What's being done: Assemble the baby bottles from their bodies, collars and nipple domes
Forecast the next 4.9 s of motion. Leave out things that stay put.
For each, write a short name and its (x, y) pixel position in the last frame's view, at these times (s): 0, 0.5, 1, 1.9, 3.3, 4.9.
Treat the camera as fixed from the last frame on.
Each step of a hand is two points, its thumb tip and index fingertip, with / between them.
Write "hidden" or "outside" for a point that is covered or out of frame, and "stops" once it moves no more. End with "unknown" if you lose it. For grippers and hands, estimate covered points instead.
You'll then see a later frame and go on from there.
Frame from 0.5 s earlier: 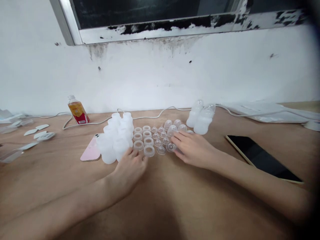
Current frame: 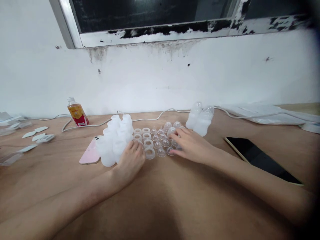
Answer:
white bottle body: (202, 125) (208, 128) (174, 167) (140, 169) (138, 172) (140, 195)
translucent collar ring: (207, 115) (214, 116) (200, 161) (158, 157) (159, 156) (162, 186)
clear silicone nipple: (210, 110) (212, 127) (216, 155) (166, 151) (167, 150) (170, 183)
clear dome cap: (210, 111) (216, 112) (218, 156) (199, 157) stops
black smartphone with yellowish case: (260, 159) (260, 159) (260, 159) (260, 159) (248, 145) (230, 148)
left hand: (139, 154)/(141, 154) (151, 163)/(152, 155) (177, 188)/(174, 148) (144, 173)/(145, 169) (140, 161)/(145, 179) (94, 137)/(95, 140)
right hand: (173, 146)/(173, 138) (206, 115)/(211, 107) (215, 162)/(204, 145) (197, 153)/(199, 137) (232, 141)/(232, 139) (156, 194)/(146, 176)

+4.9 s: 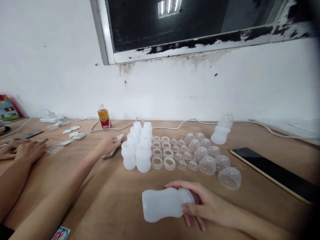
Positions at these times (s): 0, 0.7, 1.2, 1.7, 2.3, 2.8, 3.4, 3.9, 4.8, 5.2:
white bottle body: (161, 204) (161, 196) (158, 180) (121, 174) (129, 161) (132, 157) stops
translucent collar ring: (186, 200) (185, 194) (189, 175) (194, 186) (188, 186) (181, 184) (174, 175) (173, 173) stops
clear silicone nipple: (197, 199) hidden hidden (197, 184) (191, 184) (189, 178) (187, 172) stops
pink smartphone: (113, 147) (122, 140) stops
left hand: (118, 139)/(117, 142) (120, 134)/(117, 122) (164, 188)/(164, 168) (123, 177)/(118, 164) (131, 162)/(124, 147) (189, 193)/(183, 175) (171, 180)/(172, 171) (171, 176)/(172, 171) (117, 115)/(126, 119) (129, 121)/(141, 128)
right hand: (180, 207)/(167, 186) (177, 198)/(173, 188) (192, 182)/(181, 172) (190, 192)/(190, 182) (185, 184)/(190, 183) (183, 176)/(183, 178) (183, 175)/(185, 170) (185, 173)/(185, 167) (130, 200)/(115, 183) (122, 206)/(110, 195)

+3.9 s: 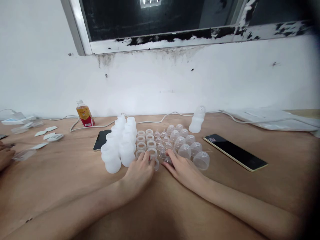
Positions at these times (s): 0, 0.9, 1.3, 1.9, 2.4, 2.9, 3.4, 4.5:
white bottle body: (196, 124) (196, 124) (196, 124) (196, 124) (201, 122) (180, 150) (140, 167) (158, 161)
translucent collar ring: (199, 115) (199, 115) (199, 115) (199, 115) (201, 126) (203, 142) (158, 152) (174, 157)
clear silicone nipple: (202, 109) (202, 109) (202, 109) (202, 109) (208, 120) (219, 136) (168, 145) hidden
clear dome cap: (201, 111) (201, 111) (201, 111) (201, 111) (203, 108) (224, 135) (202, 162) hidden
left hand: (153, 167)/(154, 163) (97, 113)/(108, 116) (111, 118)/(125, 124) (112, 112)/(122, 114) (125, 97)/(123, 87) (182, 164)/(182, 139) (150, 173)/(148, 168) (160, 173)/(159, 159)
right hand: (166, 162)/(166, 157) (110, 196)/(93, 182) (104, 203)/(91, 195) (117, 184)/(105, 178) (197, 107)/(198, 104) (210, 132)/(208, 131) (200, 160)/(195, 138) (170, 160)/(161, 155)

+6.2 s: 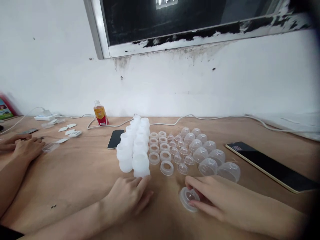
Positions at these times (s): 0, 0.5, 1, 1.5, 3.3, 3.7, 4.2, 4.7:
white bottle body: (141, 165) (140, 156) (140, 158) (140, 158) (140, 163) (142, 160) (142, 158) (142, 156)
translucent collar ring: (189, 200) (187, 199) (172, 191) hidden (157, 161) stops
clear silicone nipple: (193, 196) (190, 195) (175, 188) (194, 176) hidden hidden hidden (195, 171)
left hand: (149, 192)/(151, 182) (149, 179)/(148, 171) (178, 203)/(172, 181) (150, 195)/(157, 191) unknown
right hand: (192, 198)/(194, 196) (188, 197)/(193, 196) (177, 189)/(175, 187) (193, 179)/(198, 181) (130, 161)/(128, 143) (133, 157)/(133, 141) (134, 152)/(135, 132) (164, 185)/(157, 164)

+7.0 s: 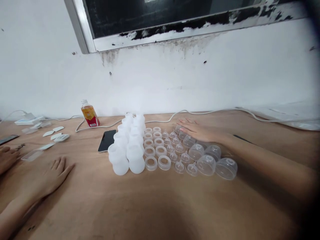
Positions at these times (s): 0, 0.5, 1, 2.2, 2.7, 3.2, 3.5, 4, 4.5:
clear dome cap: (206, 165) (206, 165) (206, 165) (204, 161) (201, 159) stops
clear dome cap: (226, 169) (226, 169) (226, 169) hidden (230, 172) (221, 167) (218, 165) (217, 162) (217, 162)
left hand: (69, 167)/(72, 164) (72, 170)/(73, 164) (91, 205)/(97, 192) (94, 200)/(99, 187) (104, 188)/(105, 169) (182, 184)/(187, 166) (183, 167)/(184, 161) (181, 167)/(182, 165) (182, 172)/(182, 166)
right hand: (181, 129)/(177, 123) (226, 132)/(215, 128) unknown

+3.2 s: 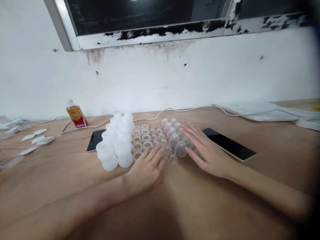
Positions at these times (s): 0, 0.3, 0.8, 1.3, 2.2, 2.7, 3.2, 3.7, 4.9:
translucent collar ring: hidden hidden hidden hidden (152, 155) (150, 155) (150, 155) (150, 155) (149, 161)
left hand: (164, 171)/(168, 156) (166, 157)/(168, 153) (165, 158)/(165, 156) (165, 161)/(165, 157) (150, 164)/(152, 158) (146, 194)/(153, 168) (144, 196)/(151, 168) (145, 193)/(153, 170) (153, 169)/(150, 154)
right hand: (185, 150)/(176, 132) (186, 146)/(177, 131) (160, 128)/(154, 123) (158, 131)/(151, 129) (159, 130)/(155, 130) (159, 167)/(150, 146) (164, 192)/(153, 168) (166, 178)/(158, 169) (162, 165)/(157, 153)

